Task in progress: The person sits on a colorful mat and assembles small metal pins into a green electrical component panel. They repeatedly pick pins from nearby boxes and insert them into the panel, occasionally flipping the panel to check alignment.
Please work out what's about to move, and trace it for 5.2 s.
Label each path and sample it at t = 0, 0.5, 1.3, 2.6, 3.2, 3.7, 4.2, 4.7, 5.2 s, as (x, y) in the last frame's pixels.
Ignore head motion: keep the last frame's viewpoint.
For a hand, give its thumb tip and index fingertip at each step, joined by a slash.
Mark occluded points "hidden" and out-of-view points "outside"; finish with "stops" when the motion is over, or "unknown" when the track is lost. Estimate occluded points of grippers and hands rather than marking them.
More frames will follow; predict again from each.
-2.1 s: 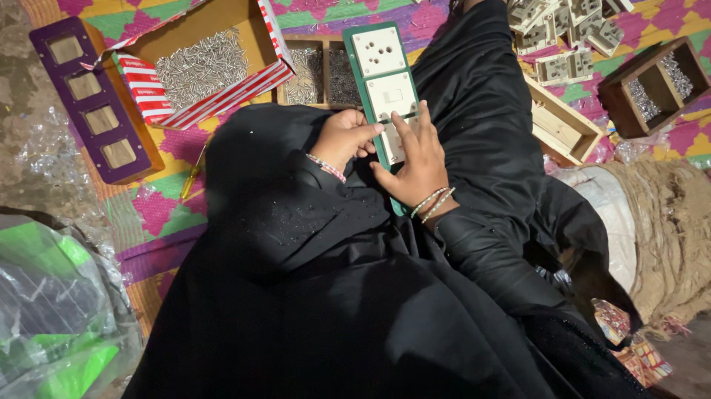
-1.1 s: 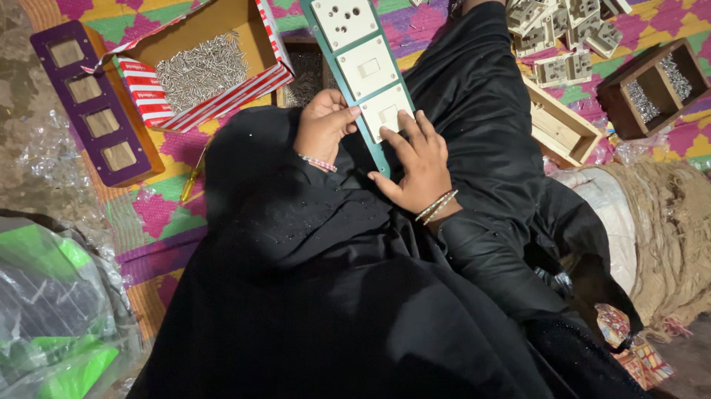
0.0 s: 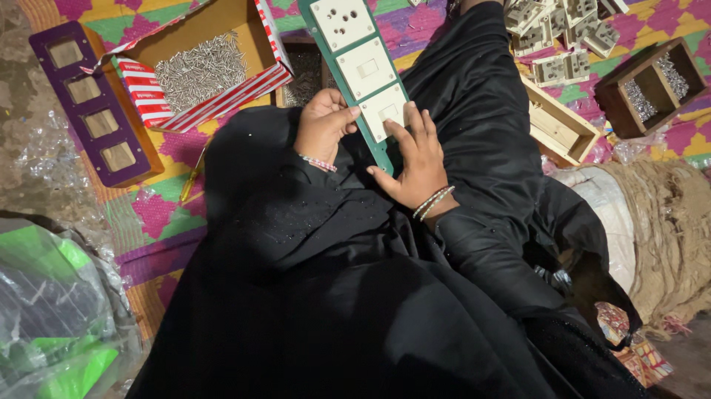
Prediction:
green switch panel with white modules: (372, 89) (388, 101) (396, 95) (408, 114) (403, 119) stops
left hand: (356, 108)/(350, 103) (373, 122)/(369, 116) (369, 104)/(368, 107) (375, 78)/(370, 78) (400, 108)/(397, 106) (400, 105)/(397, 103) (399, 104)/(395, 105) (400, 106)/(397, 104) (400, 109)/(395, 110)
right hand: (371, 169)/(389, 119) (373, 165)/(385, 121) (397, 149)/(404, 110) (436, 129)/(415, 102) (426, 131)/(404, 104) stops

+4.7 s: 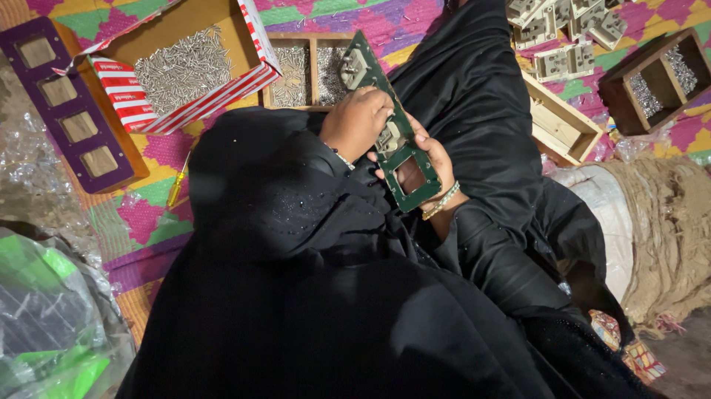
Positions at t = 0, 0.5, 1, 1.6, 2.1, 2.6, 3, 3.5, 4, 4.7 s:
left hand: (389, 109)/(386, 107) (389, 113)/(384, 113) (390, 115)/(383, 114) (393, 116)/(388, 117) (390, 115)/(384, 117) (383, 118)/(387, 117) (379, 116)/(388, 118) (370, 107)/(378, 104) (344, 87)/(343, 90) (346, 87)/(345, 91)
right hand: (418, 137)/(393, 109) (416, 137)/(391, 112) (415, 137)/(392, 111) (413, 139)/(394, 115) (411, 139)/(392, 116) (409, 139)/(392, 117) (410, 139)/(391, 115) (411, 138)/(395, 114) (426, 137)/(410, 108) (428, 141)/(411, 111)

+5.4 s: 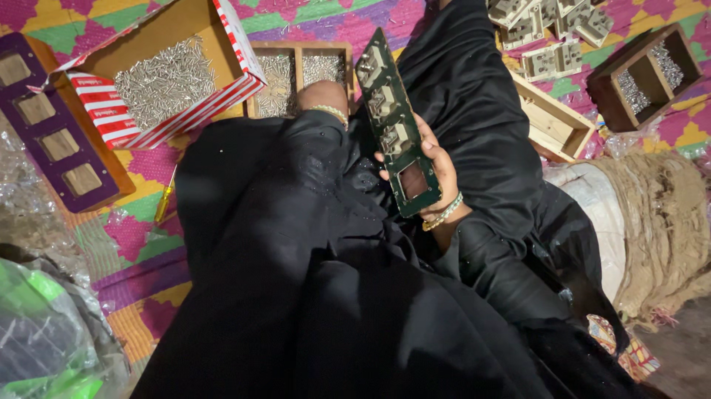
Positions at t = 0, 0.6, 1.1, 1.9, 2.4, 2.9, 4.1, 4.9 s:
green switch panel with white modules: (394, 122) (399, 121) (404, 115) (407, 115) (411, 109) (403, 109) (412, 118) (398, 112)
left hand: (337, 99)/(335, 100) (340, 80)/(338, 82) (380, 124)/(378, 121) (384, 135)/(384, 131) (385, 132)/(388, 124) (381, 125)/(382, 123) (372, 118)/(374, 108) (368, 121)/(368, 112)
right hand: (425, 141)/(404, 108) (431, 140)/(408, 104) (446, 132)/(408, 114) (451, 135)/(415, 123) (458, 134)/(420, 117) (451, 138)/(411, 117) (445, 139)/(421, 95) (435, 140)/(407, 103)

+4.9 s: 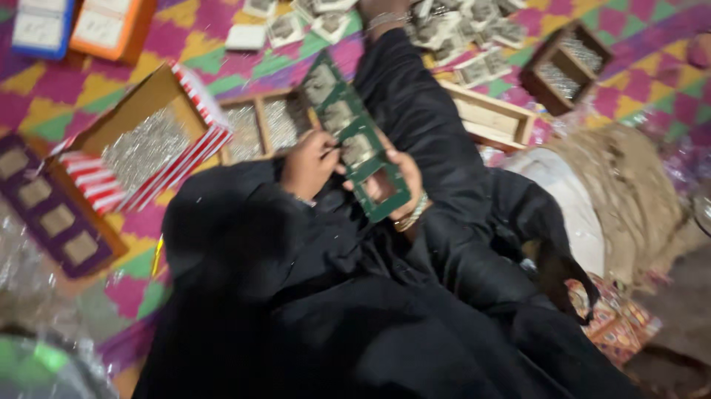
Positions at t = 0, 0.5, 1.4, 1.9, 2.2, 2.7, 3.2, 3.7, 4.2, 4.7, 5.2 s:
green switch panel with white modules: (353, 135) (351, 136) (334, 129) (339, 121) (342, 113) (332, 124) (332, 129) (332, 130) (337, 138) (349, 137) (358, 134)
left hand: (334, 150)/(332, 143) (330, 151)/(329, 144) (329, 154)/(327, 154) (309, 133)/(310, 133) (282, 123)/(276, 123) (165, 144)/(145, 140) (174, 151)/(172, 145) (158, 132)/(156, 136) (171, 132)/(169, 132) (313, 156)/(313, 147) (365, 166)/(362, 165)
right hand: (390, 151)/(360, 127) (387, 154)/(360, 127) (338, 195)/(358, 130) (350, 183)/(378, 121) (351, 177)/(377, 123) (348, 185)/(364, 138) (353, 189)/(361, 146) (352, 188)/(360, 147) (359, 195)/(366, 154) (369, 197)/(378, 160) (375, 192)/(382, 156)

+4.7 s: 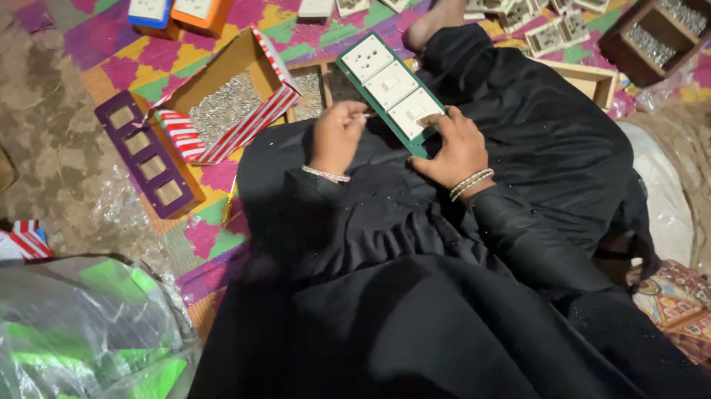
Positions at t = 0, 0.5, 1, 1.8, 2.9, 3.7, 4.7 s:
green switch panel with white modules: (398, 98) (408, 95) (407, 93) (417, 85) (393, 81) (393, 88) (429, 88)
left hand: (363, 118)/(363, 109) (413, 129)/(411, 129) (413, 131)/(412, 130) (383, 124)/(384, 104) (390, 125)/(393, 123) (396, 120)/(397, 124) (352, 106)/(350, 105)
right hand: (414, 162)/(426, 122) (422, 157)/(432, 119) (422, 157)/(431, 118) (423, 149)/(446, 110) (410, 151)/(423, 122) (420, 143)/(421, 119) (454, 118)/(442, 107)

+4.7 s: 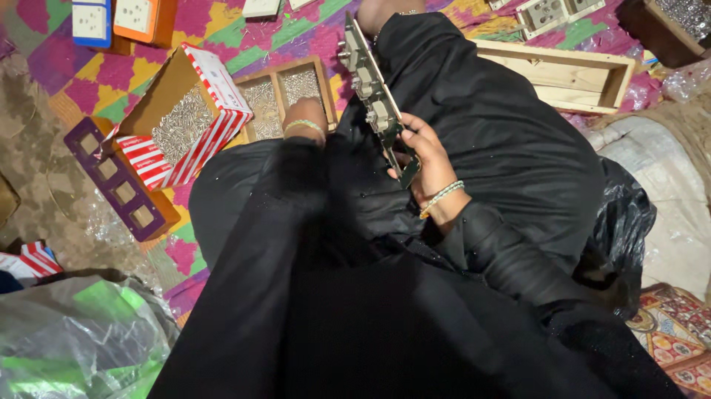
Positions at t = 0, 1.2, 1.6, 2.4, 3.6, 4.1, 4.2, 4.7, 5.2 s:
left hand: (318, 110)/(317, 108) (369, 123)/(369, 117) (369, 124)/(369, 119) (371, 126)/(368, 124) (359, 126)/(369, 117) (361, 132)/(374, 122) (365, 135)/(377, 126) (315, 107)/(308, 102) (319, 117)/(318, 115)
right hand: (407, 132)/(397, 117) (397, 129)/(388, 121) (392, 132)/(384, 123) (393, 135)/(386, 125) (394, 134)/(386, 125) (394, 134)/(385, 126) (395, 134)/(386, 126) (400, 129)/(390, 121) (404, 124)/(389, 114)

